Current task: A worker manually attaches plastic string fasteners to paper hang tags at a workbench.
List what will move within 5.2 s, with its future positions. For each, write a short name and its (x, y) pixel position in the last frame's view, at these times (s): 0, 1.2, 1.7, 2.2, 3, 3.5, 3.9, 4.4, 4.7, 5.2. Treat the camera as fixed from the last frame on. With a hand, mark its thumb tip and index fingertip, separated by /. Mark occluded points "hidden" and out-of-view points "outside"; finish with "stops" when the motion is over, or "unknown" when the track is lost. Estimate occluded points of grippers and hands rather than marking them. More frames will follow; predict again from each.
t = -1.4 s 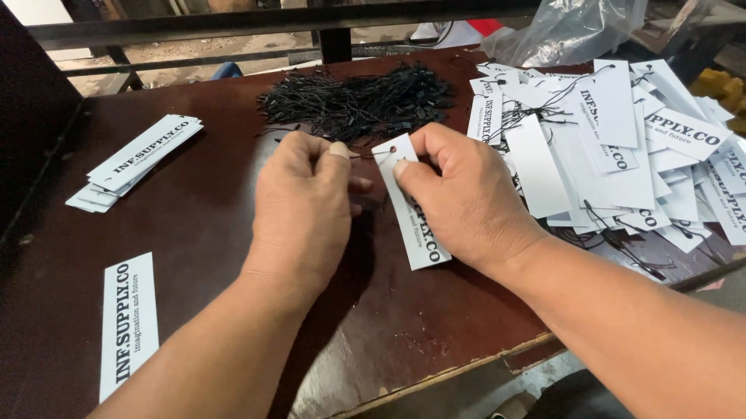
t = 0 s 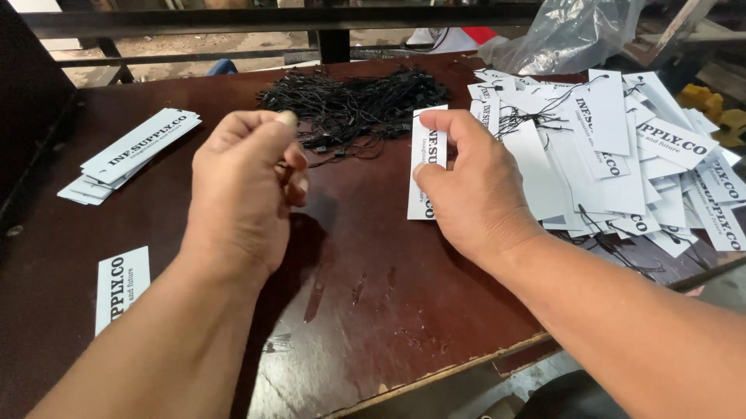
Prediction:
white INF.SUPPLY.CO hang tag with black string: (429, 164) (468, 132) (481, 98) (561, 113) stops
black string fastener: hidden hidden hidden (337, 157) (328, 163) (340, 169) (356, 152) (365, 157) (381, 149) (382, 131)
left hand: (291, 121)/(281, 135) (388, 206)/(389, 213) (375, 186)/(383, 193) (285, 143)/(300, 137) (325, 171)/(331, 167) (324, 173)/(341, 175) (348, 177)/(354, 139) (338, 172)/(347, 173) (351, 148)/(356, 151) (332, 122)/(341, 126)
right hand: (428, 170)/(426, 123) (438, 147)/(461, 124) (482, 103)/(487, 68) (597, 58)/(616, 31) (345, 172)/(344, 165) (353, 174)/(362, 172) (363, 154)/(379, 165) (380, 161)/(375, 155) (404, 148)/(400, 164) (431, 146)/(417, 148)

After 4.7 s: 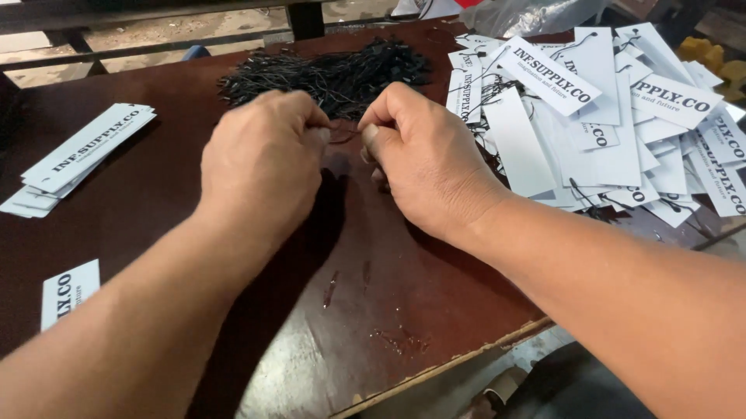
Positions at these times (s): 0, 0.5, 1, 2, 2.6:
black string fastener: (344, 130) (345, 110) (345, 110) (344, 99) (331, 143)
left hand: (316, 132)/(324, 134) (294, 104)/(304, 108) (277, 89)/(283, 90) (260, 101)/(260, 114) (266, 111)/(287, 96)
right hand: (372, 127)/(369, 146) (402, 123)/(388, 126) (430, 123)/(411, 112) (447, 106)/(430, 94) (400, 134)/(383, 128)

